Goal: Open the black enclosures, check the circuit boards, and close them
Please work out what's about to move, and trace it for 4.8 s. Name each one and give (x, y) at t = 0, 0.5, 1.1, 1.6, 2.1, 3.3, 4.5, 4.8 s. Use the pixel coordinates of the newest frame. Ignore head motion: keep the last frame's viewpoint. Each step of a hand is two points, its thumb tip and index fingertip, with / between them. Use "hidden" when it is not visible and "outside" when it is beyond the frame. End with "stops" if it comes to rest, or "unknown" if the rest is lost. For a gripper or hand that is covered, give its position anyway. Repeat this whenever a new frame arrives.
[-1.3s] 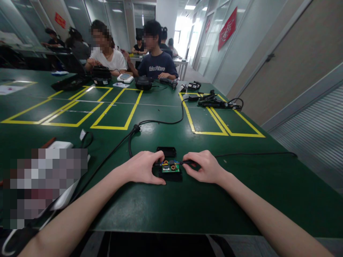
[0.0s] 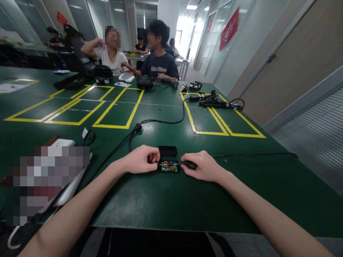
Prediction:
black enclosure lid: (168, 151) (168, 151) (168, 151) (168, 153) (169, 154) (170, 154) (170, 159) (168, 167)
left hand: (155, 167)/(156, 165) (157, 166)/(156, 168) (158, 166)/(158, 167) (159, 165)/(161, 160) (159, 165)/(163, 161) (160, 165)/(162, 161) (160, 173)/(160, 163) (160, 179)/(160, 169)
right hand: (183, 166)/(182, 166) (180, 163)/(189, 170) (178, 161)/(183, 166) (177, 160)/(172, 157) (176, 159)/(176, 162) (177, 160)/(173, 150) (179, 164)/(176, 160) (174, 174)/(173, 171)

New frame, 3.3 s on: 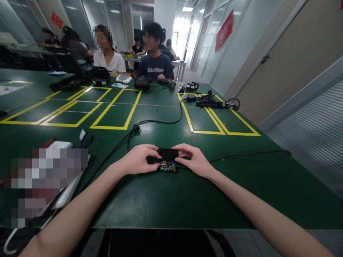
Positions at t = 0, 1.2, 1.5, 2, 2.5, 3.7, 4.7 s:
black enclosure lid: (168, 153) (168, 159) (167, 167) (169, 161) (169, 161) (170, 162) (172, 164)
left hand: (158, 165)/(161, 161) (158, 173)/(159, 163) (158, 179)/(159, 169) (164, 167)/(165, 160) (171, 168)/(163, 165) (173, 169)/(169, 161) (172, 171)/(165, 164)
right hand: (175, 160)/(171, 150) (177, 163)/(174, 160) (172, 174)/(172, 170) (170, 167)/(167, 158) (171, 167)/(171, 161) (173, 168)/(171, 161) (175, 172)/(173, 166)

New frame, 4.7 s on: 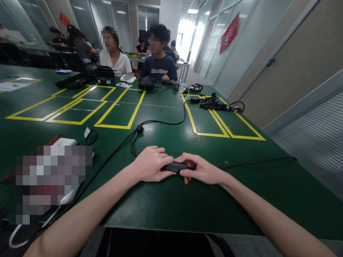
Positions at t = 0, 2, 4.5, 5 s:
green circuit board with black power cable: hidden hidden (245, 137) (236, 137)
black enclosure lid: (176, 166) hidden (240, 134) (229, 135)
black enclosure base: (176, 171) hidden (241, 138) (231, 139)
left hand: (175, 172)/(169, 164) (172, 166)/(175, 158) (173, 169)/(173, 167) (172, 169)/(173, 167)

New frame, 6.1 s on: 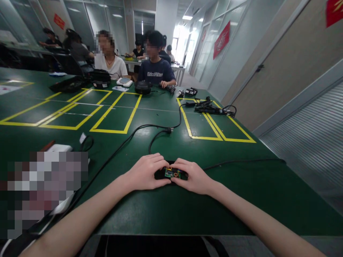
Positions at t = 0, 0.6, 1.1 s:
black enclosure lid: (165, 165) (166, 161) (164, 157)
left hand: (171, 182)/(167, 172) (168, 179)/(169, 166) (168, 181)/(170, 161)

